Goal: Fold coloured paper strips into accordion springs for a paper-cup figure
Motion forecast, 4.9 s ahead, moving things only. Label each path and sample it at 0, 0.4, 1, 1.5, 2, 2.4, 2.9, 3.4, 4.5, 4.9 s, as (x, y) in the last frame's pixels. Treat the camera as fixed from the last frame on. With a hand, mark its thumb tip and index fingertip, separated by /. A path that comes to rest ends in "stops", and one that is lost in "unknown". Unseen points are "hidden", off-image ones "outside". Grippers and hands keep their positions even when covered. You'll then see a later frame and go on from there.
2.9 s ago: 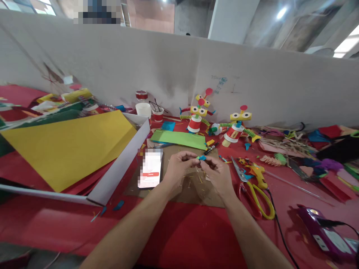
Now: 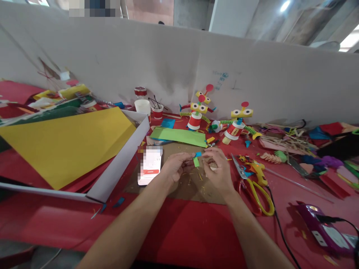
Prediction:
left hand: (196, 154)/(193, 155) (197, 154)/(194, 156) (198, 155)/(197, 155) (199, 157)/(198, 156) (203, 161)/(200, 154) (202, 159)/(200, 153) (201, 156)/(201, 154) (198, 159)/(195, 152) (198, 156)/(199, 150) (197, 156)/(201, 150)

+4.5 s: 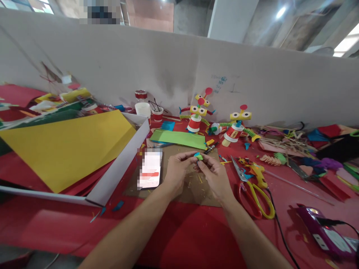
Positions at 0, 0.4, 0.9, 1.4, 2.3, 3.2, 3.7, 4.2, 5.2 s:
left hand: (198, 158)/(198, 153) (196, 159)/(200, 153) (201, 163)/(204, 152) (199, 160)/(200, 154) (204, 162)/(203, 156) (201, 161)/(198, 159) (202, 162)/(199, 160) (196, 159)/(194, 157) (201, 159)/(199, 155)
right hand: (199, 161)/(197, 154) (203, 161)/(200, 154) (203, 161)/(203, 156) (202, 163)/(200, 156) (203, 161)/(203, 158) (199, 162)/(199, 160) (202, 161)/(200, 160) (200, 165)/(196, 162) (202, 161)/(201, 160)

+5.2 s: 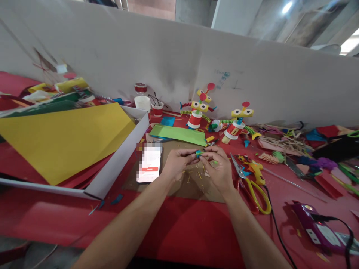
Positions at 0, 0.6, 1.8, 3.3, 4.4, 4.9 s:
right hand: (202, 157)/(201, 156) (202, 157)/(205, 154) (201, 157)/(199, 151) (201, 158)/(198, 148) (202, 160)/(201, 148) (202, 161)/(199, 151)

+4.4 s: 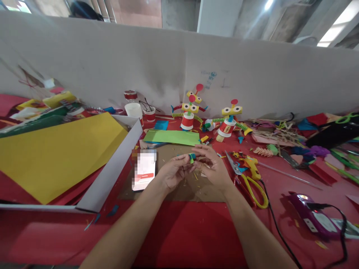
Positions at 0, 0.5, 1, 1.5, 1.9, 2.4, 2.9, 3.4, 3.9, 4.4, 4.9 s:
green and blue paper accordion spring: (192, 158) (191, 159) (191, 156) (191, 156) (190, 155) (190, 154) (190, 154) (189, 155) (187, 152) (188, 152) (190, 154)
yellow hot glue gun: (250, 164) (250, 164) (250, 164) (253, 157) (255, 151) (235, 173) (229, 177) (227, 180) (249, 152) (250, 158) (248, 162)
right hand: (195, 162)/(192, 150) (195, 163)/(190, 154) (210, 156)/(210, 144) unknown

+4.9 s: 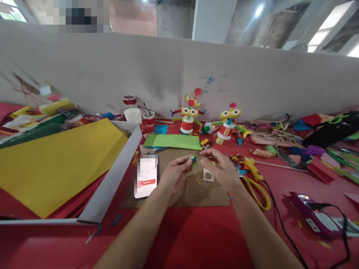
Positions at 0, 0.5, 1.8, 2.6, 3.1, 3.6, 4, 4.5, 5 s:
green and blue paper accordion spring: (193, 159) (199, 165) (196, 162) (197, 165) (197, 163) (198, 162) (198, 163) (196, 160) (199, 162)
left hand: (194, 160)/(194, 157) (202, 168)/(203, 163) (195, 160)/(196, 159) (198, 164)/(198, 162) (199, 164)/(198, 159) (198, 164)/(199, 158) (201, 166)/(201, 160) (194, 160)/(197, 158) (198, 164)/(200, 156)
right hand: (201, 162)/(200, 157) (203, 168)/(201, 163) (205, 166)/(205, 159) (202, 168)/(199, 166) (201, 167)/(201, 166) (201, 165)/(206, 152) (201, 165)/(203, 155) (217, 154)/(217, 167) (202, 166)/(199, 161)

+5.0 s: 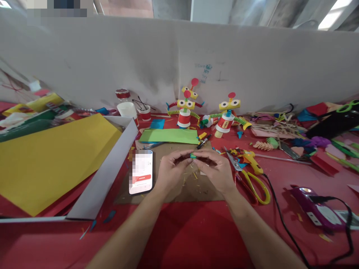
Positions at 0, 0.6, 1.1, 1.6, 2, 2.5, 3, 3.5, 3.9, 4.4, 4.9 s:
green and blue paper accordion spring: (193, 156) (192, 157) (191, 156) (195, 164) (194, 165) (194, 165) (196, 159) (193, 159) (191, 157) (193, 154) (192, 159)
left hand: (192, 159)/(195, 151) (194, 162)/(194, 154) (190, 158)/(192, 153) (195, 165)/(188, 158) (194, 167)/(188, 158) (194, 169)/(184, 160) (191, 159)/(188, 155) (190, 157)/(186, 156) (187, 157)/(185, 155) (186, 151)/(187, 149) (191, 156)/(193, 154)
right hand: (196, 161)/(193, 155) (196, 160)/(195, 159) (201, 159)/(201, 152) (193, 168)/(188, 161) (193, 169)/(190, 164) (190, 170)/(186, 165) (195, 162)/(191, 157) (193, 164)/(192, 155) (193, 161)/(192, 151) (199, 156)/(196, 150) (194, 162)/(190, 154)

